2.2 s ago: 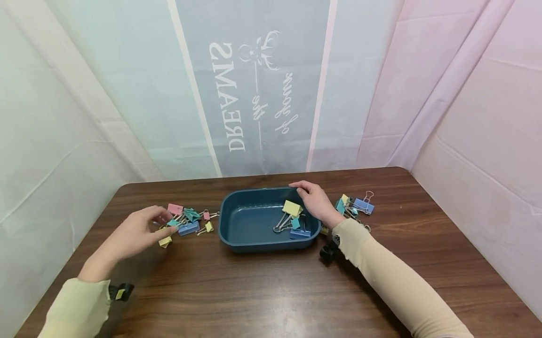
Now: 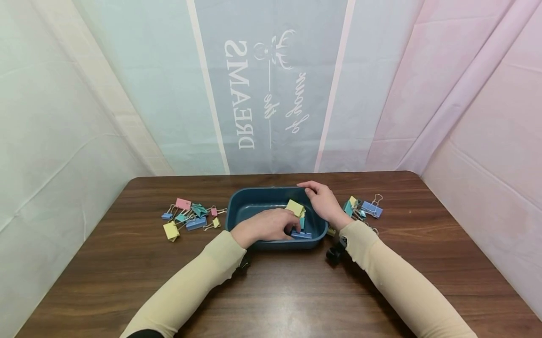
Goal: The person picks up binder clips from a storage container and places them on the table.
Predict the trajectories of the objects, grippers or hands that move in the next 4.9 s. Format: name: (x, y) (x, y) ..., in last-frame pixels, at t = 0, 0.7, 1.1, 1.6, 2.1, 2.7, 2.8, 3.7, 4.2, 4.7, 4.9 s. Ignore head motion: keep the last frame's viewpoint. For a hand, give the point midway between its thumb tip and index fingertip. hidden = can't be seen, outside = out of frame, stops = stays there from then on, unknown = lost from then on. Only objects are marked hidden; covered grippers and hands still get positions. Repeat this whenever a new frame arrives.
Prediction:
large blue binder clip: (302, 235) (297, 234) (301, 229) (299, 231) (290, 228) (279, 227) (275, 226) (225, 207) (191, 219) (191, 234) (194, 237)
left hand: (300, 241) (297, 238) (299, 232) (297, 229) (296, 233) (286, 230) (282, 229) (231, 211) (194, 220) (195, 238) (196, 242)

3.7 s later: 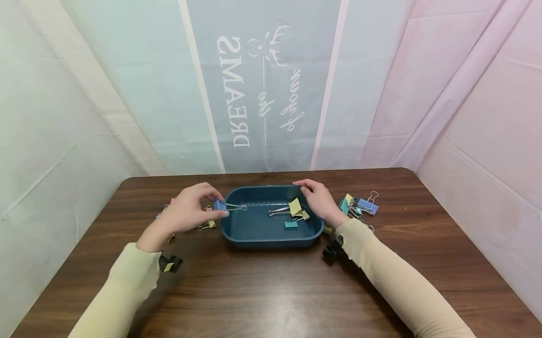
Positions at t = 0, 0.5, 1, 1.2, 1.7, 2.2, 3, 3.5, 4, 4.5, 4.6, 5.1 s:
large blue binder clip: (220, 207) (186, 220) (186, 235) (189, 237) stops
teal binder clip: (291, 224) (291, 224) (291, 224) (291, 224) (291, 224) (291, 224) (291, 224) (291, 224) (284, 231) (279, 233) (279, 233) (281, 227)
left hand: (227, 211) (189, 220) (190, 239) (192, 242) (190, 237) (219, 225) (292, 224) (299, 231) (294, 235) (289, 236) stops

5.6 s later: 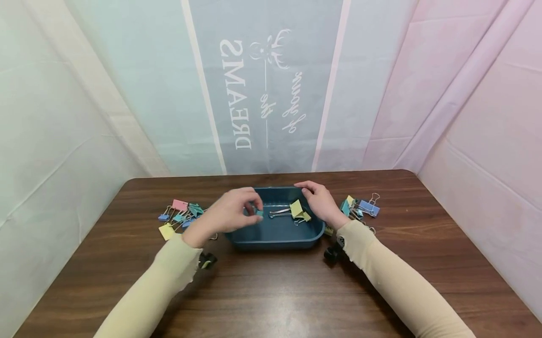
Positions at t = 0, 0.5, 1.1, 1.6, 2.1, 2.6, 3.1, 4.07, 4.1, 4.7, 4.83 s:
teal binder clip: (259, 213) (210, 208) (187, 226) (182, 233) stops
large yellow binder clip: (296, 208) (296, 208) (296, 208) (296, 208) (296, 208) (296, 208) (300, 215) (298, 230) stops
left hand: (264, 218) (212, 213) (190, 227) (200, 214) (256, 208) (295, 215) (301, 226) (305, 233) (305, 233) (304, 231) (301, 230)

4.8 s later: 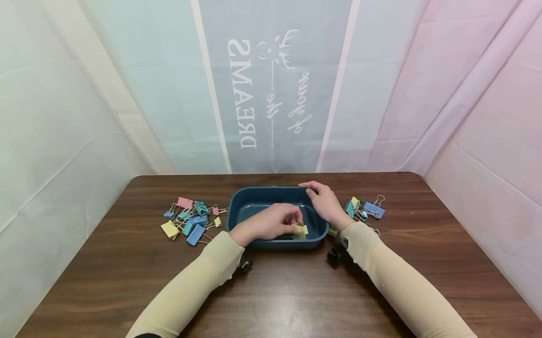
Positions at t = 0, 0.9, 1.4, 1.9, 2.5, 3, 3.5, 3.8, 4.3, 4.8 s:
large yellow binder clip: (299, 231) (268, 207) (225, 204) (206, 215) (207, 221) (214, 224) stops
left hand: (305, 230) (267, 206) (223, 203) (203, 212) (200, 216) (217, 207) (260, 215) (284, 222) (310, 222) (314, 227)

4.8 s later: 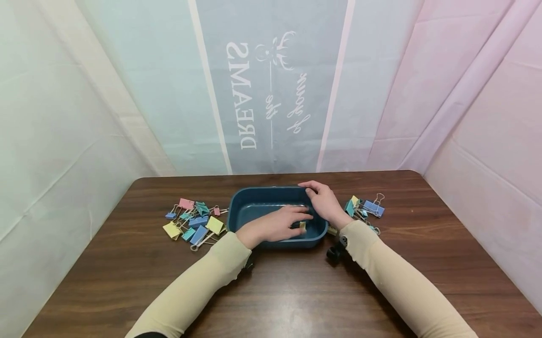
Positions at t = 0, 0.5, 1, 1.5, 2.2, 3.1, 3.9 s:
small yellow binder clip: (302, 226) (302, 226) (302, 226) (301, 227) (286, 216) (196, 209) (194, 218)
left hand: (314, 226) (315, 230) (316, 230) (310, 232) (293, 220) (200, 211) (196, 220)

